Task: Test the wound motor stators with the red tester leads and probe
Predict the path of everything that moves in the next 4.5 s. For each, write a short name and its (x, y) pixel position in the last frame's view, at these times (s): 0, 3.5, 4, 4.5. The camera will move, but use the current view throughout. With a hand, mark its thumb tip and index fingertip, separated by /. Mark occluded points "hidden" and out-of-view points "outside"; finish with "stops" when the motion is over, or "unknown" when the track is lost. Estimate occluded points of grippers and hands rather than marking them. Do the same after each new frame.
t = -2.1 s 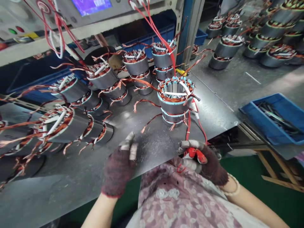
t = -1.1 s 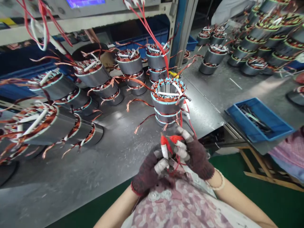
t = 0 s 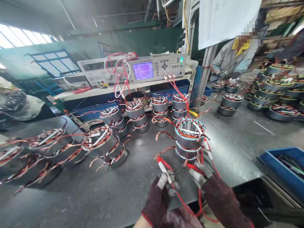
red and white test probe: (163, 168) hidden (206, 175) (195, 194)
red and white test probe: (194, 168) hidden (262, 144) (241, 133)
red and white alligator clip: (208, 149) hidden (257, 135) (237, 123)
stack of blue-trimmed wound stators: (180, 106) (201, 136) stops
left hand: (170, 174)/(171, 178) (199, 156)/(198, 166) (242, 197)/(230, 169) (220, 224)/(218, 206)

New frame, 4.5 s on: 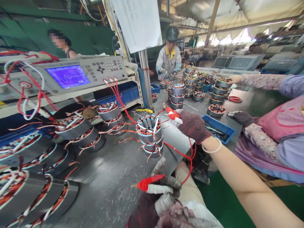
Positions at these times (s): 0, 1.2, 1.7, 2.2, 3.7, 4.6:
red and white test probe: (151, 186) (111, 147) (112, 146) (164, 187) hidden (116, 146)
red and white test probe: (175, 118) (145, 140) (144, 139) (182, 126) (177, 129) (147, 153)
red and white alligator clip: (170, 112) (167, 122) (167, 122) (171, 119) (172, 124) (172, 129)
left hand: (170, 197)/(169, 183) (115, 158)/(128, 151) (115, 157)/(129, 151) (171, 205)/(173, 198) unknown
right hand: (175, 121)/(176, 113) (150, 149)/(141, 145) (152, 149)/(139, 145) (176, 127)/(177, 116) (174, 130)/(174, 127) (157, 161)/(144, 158)

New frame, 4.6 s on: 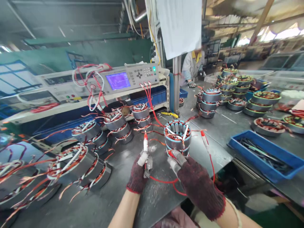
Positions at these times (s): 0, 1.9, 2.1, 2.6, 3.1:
red and white test probe: (145, 142) (169, 166) (175, 180) (176, 180) (158, 158)
red and white test probe: (173, 156) hidden (209, 141) (200, 138) (193, 167)
red and white alligator clip: (204, 138) hidden (204, 133) (196, 134) (198, 138)
left hand: (148, 152)/(153, 153) (181, 174)/(178, 171) (186, 193)/(185, 190) (187, 195)/(184, 189) (165, 166)/(165, 167)

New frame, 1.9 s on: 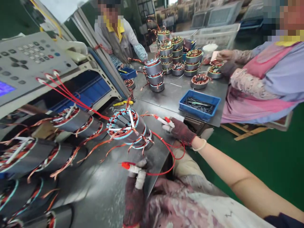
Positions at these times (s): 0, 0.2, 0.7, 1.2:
red and white test probe: (131, 167) (139, 178) (143, 174) (119, 165)
red and white test probe: hidden (162, 118) (157, 118) (154, 153)
red and white alligator clip: hidden (154, 114) (151, 117) (150, 122)
left hand: (144, 168)/(144, 163) (151, 184)/(153, 177) (155, 182)/(154, 175) (128, 169)/(132, 166)

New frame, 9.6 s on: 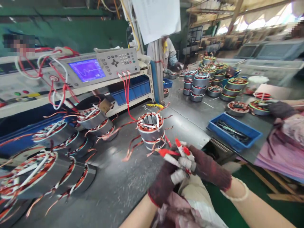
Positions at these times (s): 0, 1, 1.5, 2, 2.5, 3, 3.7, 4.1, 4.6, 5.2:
red and white test probe: (168, 156) (133, 159) (116, 143) (112, 141) (125, 164) (159, 174) (132, 158) (131, 162) (131, 162) (149, 174)
red and white test probe: (188, 153) (182, 118) (147, 133) (143, 133) (192, 122) (185, 124) (167, 148) (161, 152) (162, 151) (179, 129)
red and white alligator clip: (180, 147) (173, 113) (170, 117) (170, 117) (170, 117) (179, 119) (174, 124) stops
left hand: (186, 171)/(183, 152) (142, 174)/(147, 167) (119, 146)/(129, 143) (118, 146)/(127, 142) (136, 176)/(143, 166) (170, 194)/(173, 183) (143, 168)/(146, 165) (139, 173)/(145, 169) (139, 174)/(145, 172) (156, 191)/(158, 184)
right hand: (182, 156)/(176, 143) (176, 125)/(179, 112) (155, 143)/(143, 136) (156, 143)/(143, 141) (179, 127)/(187, 108) (180, 125)/(180, 118) (173, 155)/(162, 150) (173, 159)/(159, 156) (174, 161)/(160, 157) (178, 134)/(178, 123)

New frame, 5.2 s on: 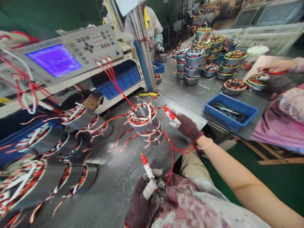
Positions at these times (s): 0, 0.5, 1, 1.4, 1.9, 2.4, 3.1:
red and white test probe: (147, 167) (148, 166) (152, 163) (150, 165) (129, 158) (129, 154) (133, 162)
red and white test probe: (174, 117) (180, 120) (184, 128) (177, 120) (155, 148) (156, 144) (155, 149)
red and white alligator clip: (168, 113) (168, 122) (177, 125) (172, 119) (172, 124) stops
left hand: (155, 182)/(157, 175) (156, 181)/(158, 174) (161, 178)/(164, 172) (159, 181)/(161, 174) (138, 162)/(142, 162) (138, 158)/(141, 159) (141, 169)/(144, 166)
right hand: (173, 122)/(172, 112) (175, 125)/(174, 122) (181, 129)/(183, 124) (177, 123)/(178, 120) (165, 154)/(153, 155) (165, 151)/(153, 150) (165, 155)/(154, 157)

